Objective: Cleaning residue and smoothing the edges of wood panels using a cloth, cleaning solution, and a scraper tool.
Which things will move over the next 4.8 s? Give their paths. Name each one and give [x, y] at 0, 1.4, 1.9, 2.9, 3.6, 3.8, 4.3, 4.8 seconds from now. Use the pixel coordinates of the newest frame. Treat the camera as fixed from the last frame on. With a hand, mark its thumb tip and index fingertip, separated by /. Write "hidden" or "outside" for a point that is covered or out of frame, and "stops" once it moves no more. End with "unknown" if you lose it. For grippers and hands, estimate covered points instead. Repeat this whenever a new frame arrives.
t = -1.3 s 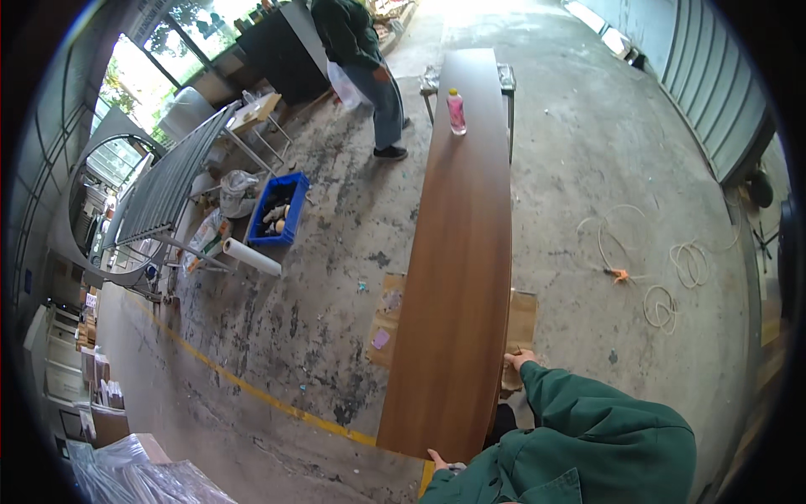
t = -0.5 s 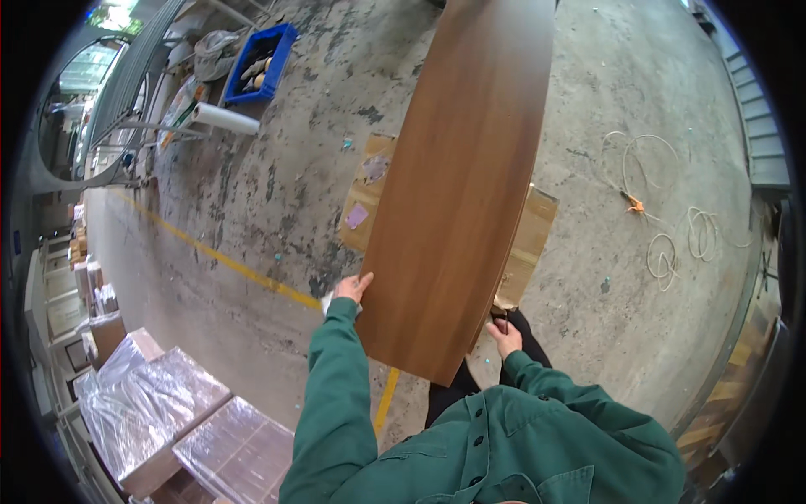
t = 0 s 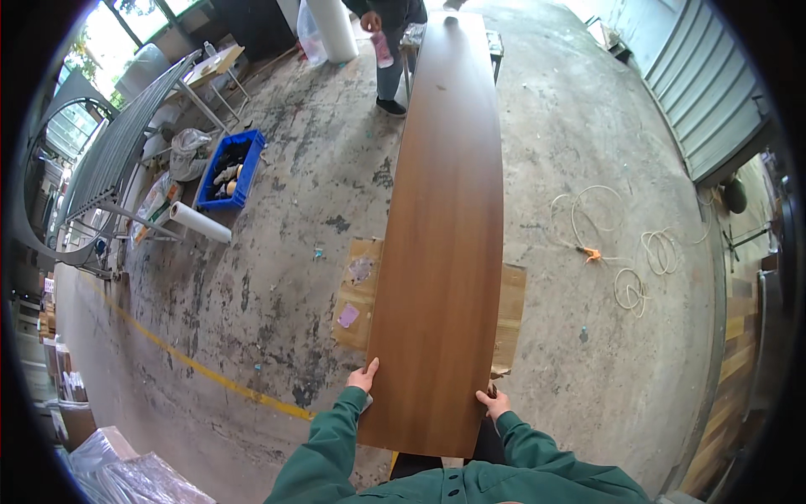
stack of long brown wood panels: [441, 233] [441, 221] [484, 233] [483, 253] [453, 271] [459, 278] [411, 267] [393, 249]
white cleaning cloth: [366, 403] hidden hidden hidden [392, 418] [389, 425] hidden hidden
small metal scraper blade: [492, 391] hidden [556, 380] hidden hidden hidden hidden [452, 392]
left hand: [377, 361]/[368, 370] [375, 357]/[367, 372] [424, 368]/[418, 381] [437, 369]/[443, 375] [493, 404]/[448, 393] [471, 406]/[436, 389] [401, 403]/[384, 379] [329, 367]/[327, 358]
right hand: [477, 393]/[481, 387] [479, 383]/[482, 391] [541, 379]/[541, 385] [520, 428]/[534, 418] [457, 443]/[479, 428] [463, 447]/[467, 434] [419, 385]/[419, 397] [439, 387]/[437, 393]

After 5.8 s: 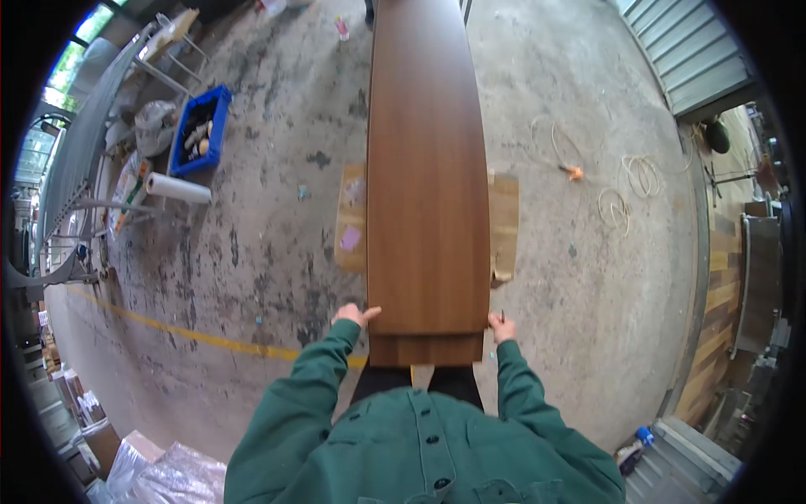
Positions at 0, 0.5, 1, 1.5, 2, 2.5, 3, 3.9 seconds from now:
stack of long brown wood panels: [428, 151] [429, 199] stops
white cleaning cloth: hidden [342, 323] [425, 323] [481, 353] [392, 339] [469, 338] [387, 347] [545, 346]
small metal scraper blade: [502, 316] [524, 364] [591, 341] [592, 304] [554, 274] [510, 242] [463, 250] [366, 324]
left hand: [380, 310]/[356, 312] [346, 323]/[330, 317] [474, 317]/[452, 311] [474, 352]/[463, 343] [392, 308]/[370, 317] [477, 309]/[454, 317] [383, 310]/[362, 321] [534, 343]/[537, 340]
right hand: [489, 314]/[490, 315] [513, 365]/[512, 367] [579, 341]/[577, 343] [584, 310]/[581, 310] [557, 277]/[555, 278] [512, 247]/[504, 240] [466, 251]/[460, 253] [370, 316]/[362, 324]

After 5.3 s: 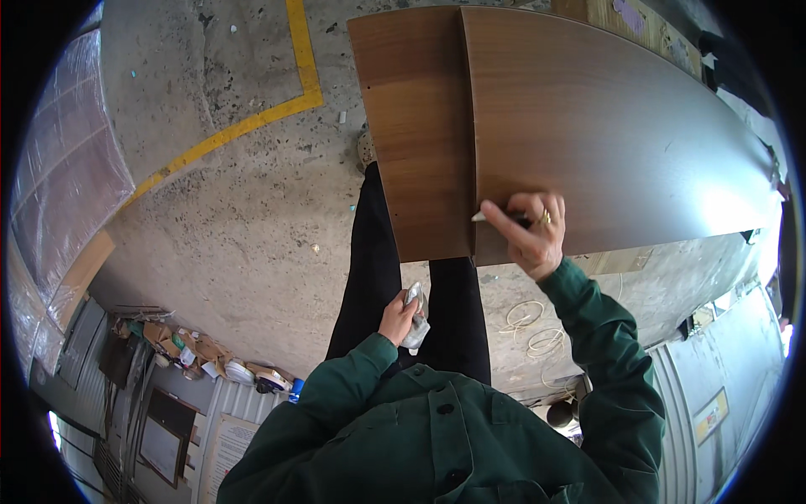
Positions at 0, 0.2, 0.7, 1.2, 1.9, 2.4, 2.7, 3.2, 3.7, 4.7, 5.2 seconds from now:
white cleaning cloth: [416, 316] [415, 319] [418, 319] [417, 319] [465, 292] [470, 286] [463, 321] [461, 186] [446, 174] [405, 53] [409, 33]
small metal scraper blade: [482, 217] [480, 192] [475, 262] [469, 265] [514, 268] [545, 270] [572, 259] [585, 244] [648, 156] [615, 110] [618, 111]
left hand: [416, 299]/[419, 300] [416, 299]/[419, 300] [416, 299]/[420, 301] [413, 298]/[418, 299] [485, 308]/[465, 263] [490, 305]/[478, 267] [489, 332]/[484, 319] [505, 206]/[496, 164] [485, 185]/[470, 144] [462, 51]/[422, 16] [464, 38]/[428, 2]
right hand: [514, 218]/[488, 202] [518, 199]/[491, 180] [502, 265]/[479, 254] [500, 274]/[478, 259] [521, 295]/[522, 288] [536, 274]/[535, 264] [558, 265]/[557, 254] [571, 248]/[569, 240] [630, 155]/[641, 141] [620, 126]/[630, 100] [622, 128]/[628, 104]

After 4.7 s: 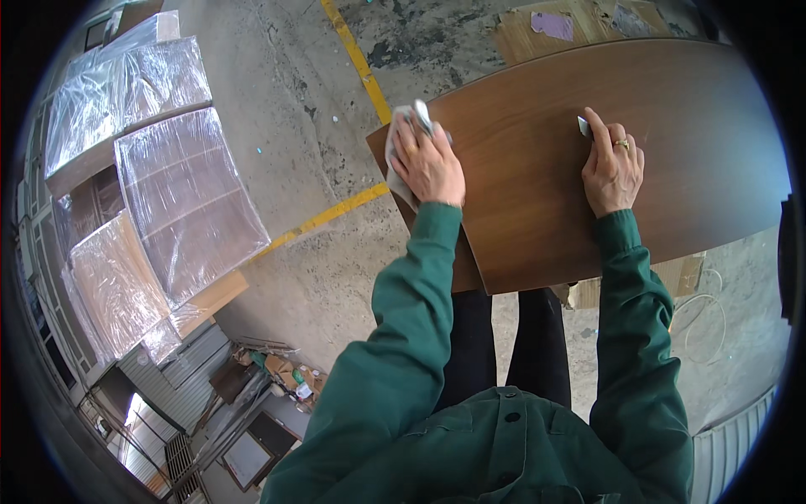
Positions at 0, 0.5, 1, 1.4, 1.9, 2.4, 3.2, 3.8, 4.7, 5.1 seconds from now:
white cleaning cloth: [405, 149] [407, 133] [454, 250] [456, 254] [425, 170] [467, 283] [482, 126] [596, 95] [702, 182] [651, 222]
small metal scraper blade: [584, 126] [588, 126] [588, 129] [587, 127] [587, 125] [584, 126] [654, 263] [672, 345] [674, 349] [679, 359]
left hand: [441, 135]/[411, 118] [440, 124]/[414, 105] [488, 250]/[464, 225] [487, 251]/[465, 226] [457, 168]/[434, 152] [494, 295]/[480, 271] [542, 48]/[537, 17] [675, 75]/[681, 50] [712, 236]/[731, 211] [644, 243]/[673, 238]
right hand: [600, 139]/[590, 110] [603, 140]/[592, 114] [600, 142]/[591, 116] [600, 142]/[592, 118] [599, 138]/[592, 118] [596, 138]/[591, 120] [688, 229]/[699, 211] [672, 334]/[681, 323] [673, 342]/[679, 333] [677, 353]/[681, 345]

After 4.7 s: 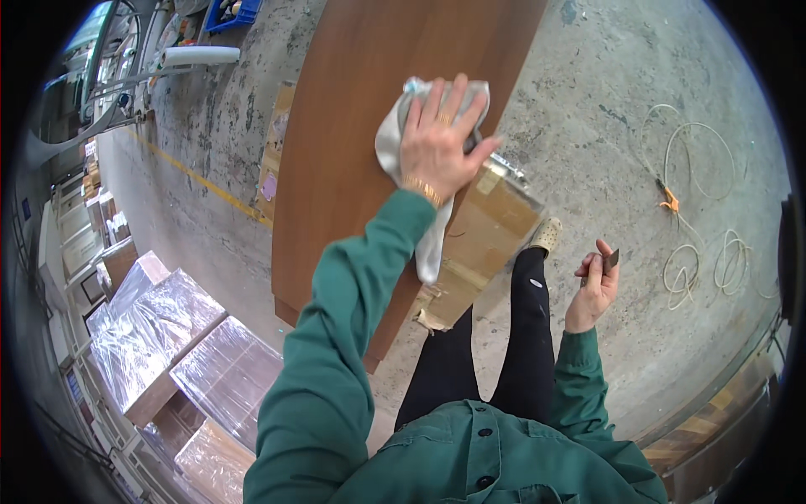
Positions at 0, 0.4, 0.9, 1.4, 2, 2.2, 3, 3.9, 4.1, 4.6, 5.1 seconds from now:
white cleaning cloth: [409, 145] [399, 234] [469, 61] outside outside hidden hidden hidden hidden hidden hidden
small metal scraper blade: [611, 261] [651, 248] [645, 220] [679, 156] [673, 39] [675, 19] hidden hidden hidden hidden hidden
left hand: [493, 147]/[480, 101] [440, 237]/[454, 206] [517, 63]/[533, 31] outside unknown
right hand: [601, 257]/[601, 241] [642, 248]/[640, 235] [637, 219]/[632, 208] [671, 154]/[665, 145] [665, 35]/[658, 30] [668, 15]/[661, 11] unknown

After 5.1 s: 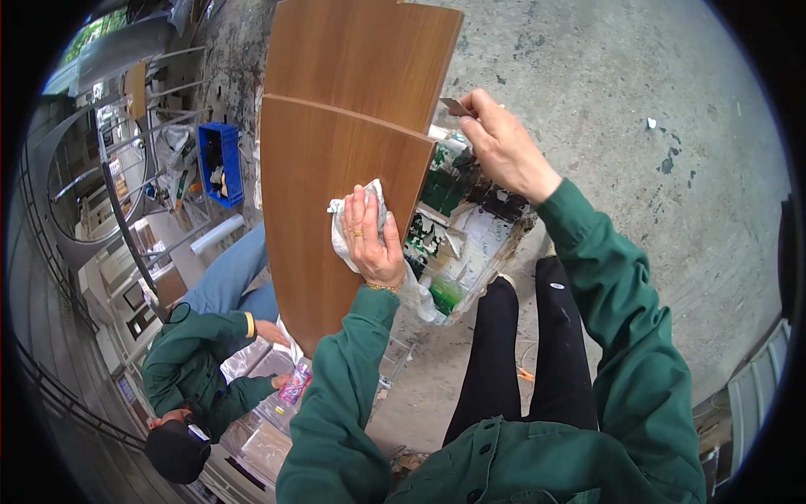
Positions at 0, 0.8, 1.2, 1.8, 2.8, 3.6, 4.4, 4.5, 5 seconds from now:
white cleaning cloth: [353, 233] [353, 252] [480, 400] [493, 407] [471, 410] [452, 429] stops
small metal scraper blade: [455, 107] [426, 118] [429, 129] [432, 131] [413, 204] [374, 307] [375, 313] [370, 322] [369, 318]
left hand: [389, 217]/[373, 195] [388, 224]/[376, 215] [477, 381]/[481, 381] [490, 392]/[497, 396] [470, 395]/[476, 397] [451, 414]/[455, 414] stops
right hand: [460, 118]/[462, 106] [463, 115]/[425, 105] [462, 133]/[426, 120] [456, 138]/[427, 122] [438, 218]/[410, 199] [388, 313]/[368, 305] [390, 319]/[371, 314] [385, 326]/[364, 324] [382, 325]/[366, 318]

